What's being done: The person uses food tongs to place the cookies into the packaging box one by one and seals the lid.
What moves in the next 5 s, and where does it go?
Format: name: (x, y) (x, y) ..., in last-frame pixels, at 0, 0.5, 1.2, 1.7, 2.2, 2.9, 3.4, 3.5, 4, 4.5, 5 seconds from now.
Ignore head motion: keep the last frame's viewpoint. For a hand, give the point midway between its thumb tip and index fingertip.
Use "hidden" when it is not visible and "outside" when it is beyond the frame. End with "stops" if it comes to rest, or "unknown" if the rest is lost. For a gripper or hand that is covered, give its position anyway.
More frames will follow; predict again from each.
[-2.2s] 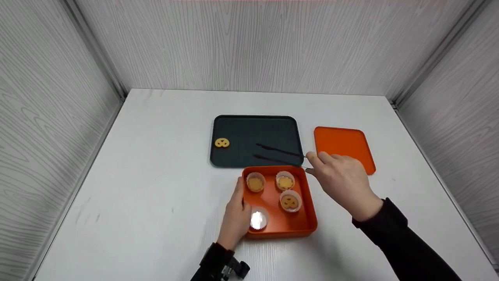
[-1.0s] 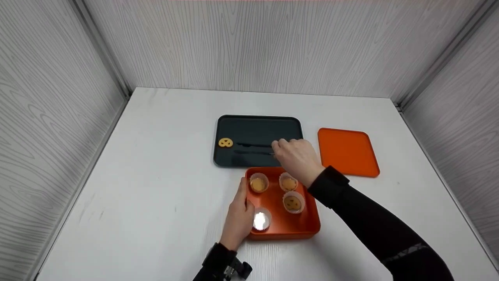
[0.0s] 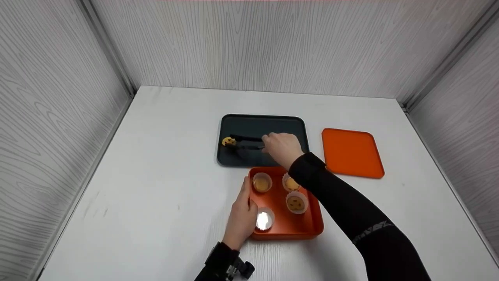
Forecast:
black-tipped metal food tongs: (257, 144) (256, 140) (255, 139) (261, 140) (279, 140) (291, 153) (298, 164) (300, 167) (311, 187) (316, 210) (311, 217)
pretzel-shaped butter cookie: (228, 141) (230, 139) (226, 133) (231, 132) (248, 129) (254, 137) (259, 148) (259, 151) (266, 173) (268, 204) (264, 212)
right hand: (263, 145) (261, 141) (260, 140) (267, 141) (284, 143) (297, 157) (306, 168) (308, 172) (319, 191) (326, 213) (318, 218)

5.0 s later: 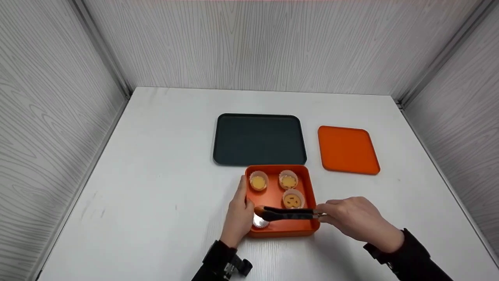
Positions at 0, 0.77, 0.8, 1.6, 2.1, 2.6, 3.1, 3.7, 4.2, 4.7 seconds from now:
black-tipped metal food tongs: (307, 214) (306, 208) (306, 208) (303, 207) (303, 205) (302, 203) (296, 202) (300, 199) (297, 198) (294, 196)
pretzel-shaped butter cookie: (260, 210) (263, 205) (263, 204) (261, 203) (262, 201) (261, 199) (259, 201) (263, 196) (259, 195) (258, 195)
white paper baking cup: (260, 219) (264, 211) (264, 211) (260, 207) (261, 204) stops
right hand: (314, 215) (313, 209) (313, 208) (315, 207) (314, 205) (317, 202) (312, 195) (317, 195) (313, 192) (308, 191)

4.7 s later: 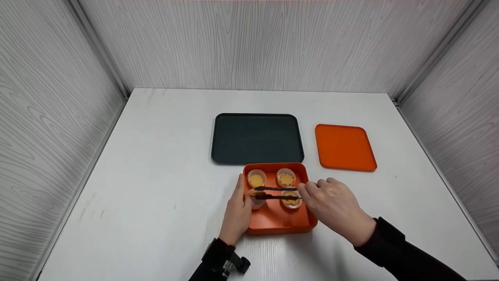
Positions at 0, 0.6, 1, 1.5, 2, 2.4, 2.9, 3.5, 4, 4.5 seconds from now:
black-tipped metal food tongs: (292, 194) (301, 197) (322, 182) (342, 181) (335, 195) (328, 200) (322, 204) stops
orange square box lid: (345, 148) (345, 148) (345, 148) (345, 148) (345, 148) (345, 148) (345, 148) (345, 148) (349, 154) (356, 148)
right hand: (306, 188) (315, 194) (335, 184) (347, 186) (338, 201) (328, 208) (328, 194) (350, 169) (358, 174) (374, 158)

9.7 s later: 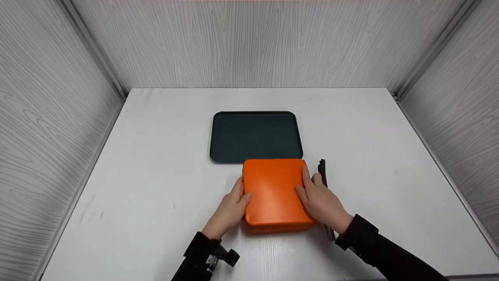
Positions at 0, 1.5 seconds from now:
left hand: (243, 180) (255, 179)

